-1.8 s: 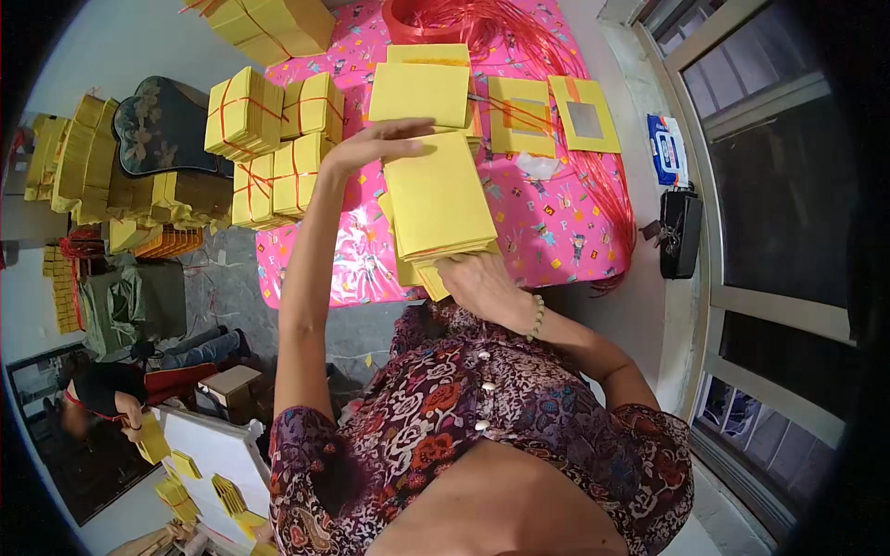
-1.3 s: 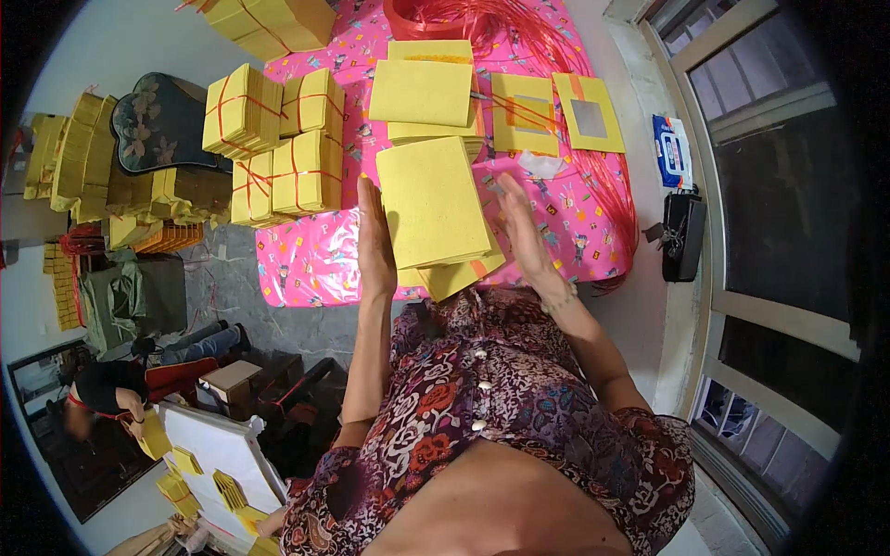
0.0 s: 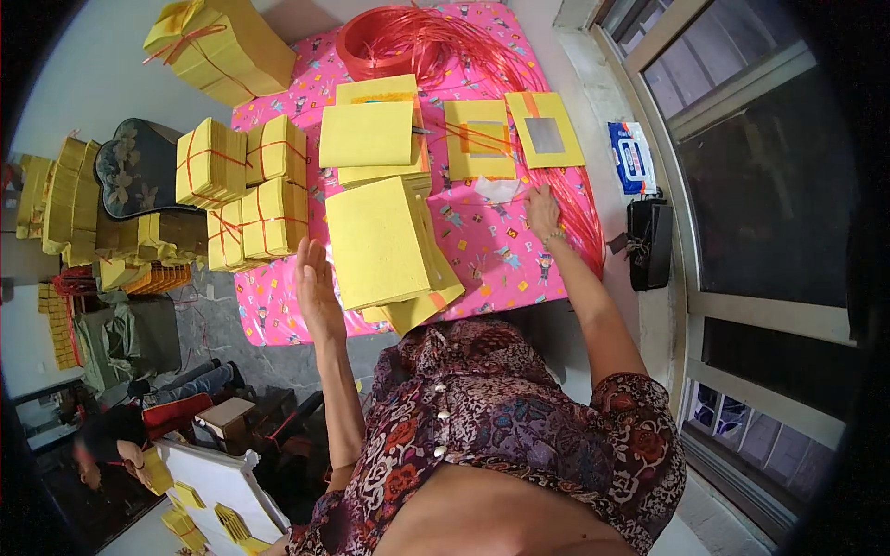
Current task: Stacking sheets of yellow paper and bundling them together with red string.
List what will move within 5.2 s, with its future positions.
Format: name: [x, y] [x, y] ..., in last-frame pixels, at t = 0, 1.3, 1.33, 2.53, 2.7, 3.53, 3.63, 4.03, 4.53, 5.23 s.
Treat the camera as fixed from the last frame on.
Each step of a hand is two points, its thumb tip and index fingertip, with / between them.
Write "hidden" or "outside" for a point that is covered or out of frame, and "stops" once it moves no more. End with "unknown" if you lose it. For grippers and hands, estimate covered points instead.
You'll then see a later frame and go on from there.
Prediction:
stack of yellow paper sheets: [378, 243] [378, 243] [378, 243] [378, 243] [378, 243] [378, 243] [378, 243] [378, 243] [386, 246] [401, 244]
length of red string: [567, 208] [496, 224] [511, 230] [432, 154] [446, 129] [406, 224] [404, 229] [402, 237] [392, 240] [417, 235]
left hand: [304, 266]/[304, 240] [485, 300]/[503, 316] [505, 311]/[519, 327] [342, 163]/[378, 165] [356, 133]/[379, 132] [319, 247]/[328, 241] [330, 249]/[339, 247] [352, 255]/[363, 262] [360, 257]/[361, 258] [364, 252]/[372, 256]
right hand: [529, 201]/[529, 195] [510, 201]/[517, 176] [508, 196]/[513, 172] [438, 155]/[404, 153] [440, 132]/[411, 132] [449, 209]/[447, 227] [448, 217]/[446, 233] [440, 233]/[440, 242] stops

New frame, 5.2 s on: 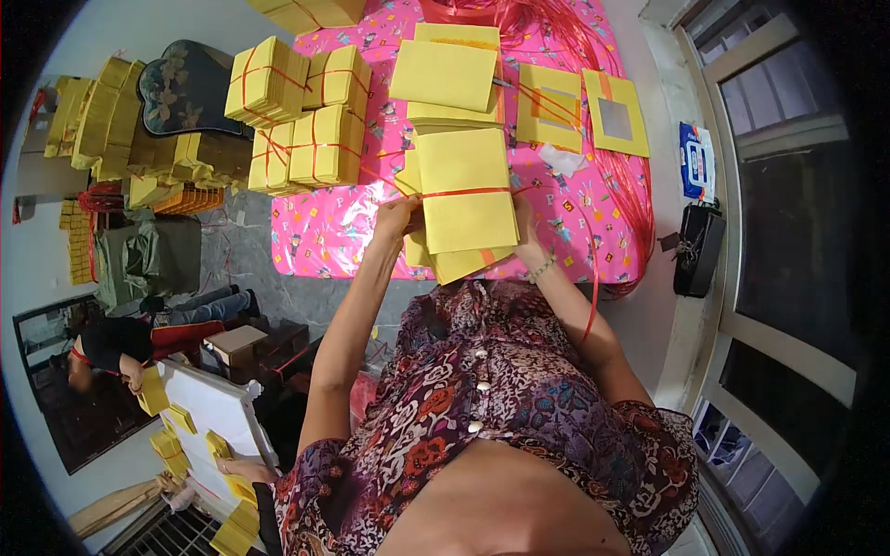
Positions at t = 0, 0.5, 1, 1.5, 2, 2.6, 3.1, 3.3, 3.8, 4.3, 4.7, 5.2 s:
stack of yellow paper sheets: [466, 190] [465, 186] [468, 195] [464, 185] [458, 179] [438, 196] [433, 217] [424, 220] [426, 217] [418, 201] [414, 216] [428, 212]
length of red string: [470, 190] [471, 183] [477, 196] [472, 183] [422, 241] [385, 262] [417, 314] [414, 308] [455, 198] [458, 204] [452, 204] [439, 195]
left hand: [417, 195]/[423, 200] [417, 194]/[423, 199] [419, 196]/[427, 196] [419, 196]/[427, 192] [391, 156]/[403, 148] [429, 222]/[444, 215] [444, 256]/[457, 244] [448, 253]/[456, 239] [442, 198]/[442, 190] [447, 202]/[444, 178] [454, 195]/[455, 177] [456, 187]/[452, 175]
right hand: [496, 191]/[490, 197] [497, 190]/[490, 193] [500, 195]/[491, 194] [511, 186]/[498, 194] [516, 141]/[504, 145] [492, 133]/[488, 139] [480, 143]/[479, 151] [468, 150]/[469, 157] [461, 172]/[452, 167] [453, 216]/[455, 206] [460, 206]/[455, 191] [470, 186]/[473, 170]

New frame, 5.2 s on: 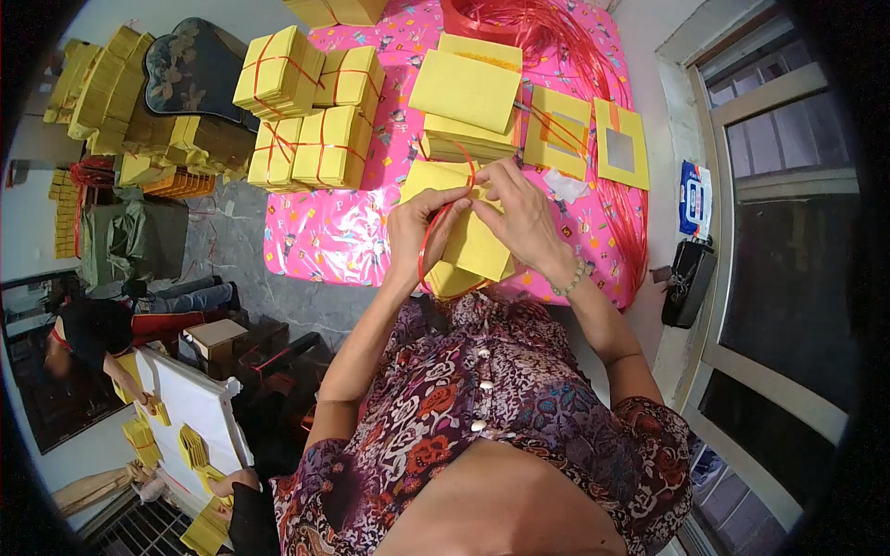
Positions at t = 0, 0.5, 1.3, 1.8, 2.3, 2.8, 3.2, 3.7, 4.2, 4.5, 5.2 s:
stack of yellow paper sheets: [466, 227] [467, 221] [461, 221] [458, 210] [457, 184] [479, 199] [489, 208] [469, 206] [459, 212] stops
length of red string: [448, 207] [446, 172] [416, 185] [393, 254] [584, 206] [410, 193] [401, 200] [383, 205] [384, 201] [386, 202] [395, 199]
left hand: [466, 201]/[462, 190] [446, 200]/[441, 199] [425, 203]/[423, 200] [358, 217]/[362, 213] [398, 213]/[394, 205] [422, 200]/[451, 210] [439, 208]/[444, 198] [419, 205]/[418, 191] [411, 212]/[402, 193] [411, 215]/[403, 197] [412, 220]/[397, 200]
right hand: [479, 202]/[484, 187] [510, 143]/[504, 149] [472, 195]/[475, 169] [485, 191]/[491, 176] [503, 163]/[482, 144] [516, 148]/[493, 133] [518, 159]/[504, 161] [494, 172]/[484, 164] [479, 183]/[478, 172] [479, 187]/[477, 174] [479, 196]/[478, 177]

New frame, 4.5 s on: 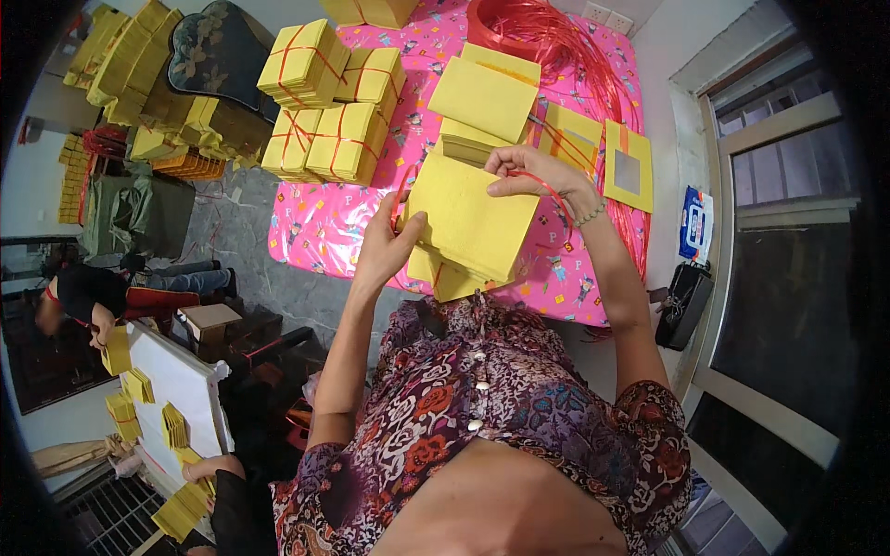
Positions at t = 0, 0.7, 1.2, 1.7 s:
length of red string: [398, 199] [407, 197] [387, 190] [473, 185]
left hand: [420, 214]/[415, 196] [421, 219]/[408, 199] [402, 187]/[412, 195] [484, 198]/[476, 188]

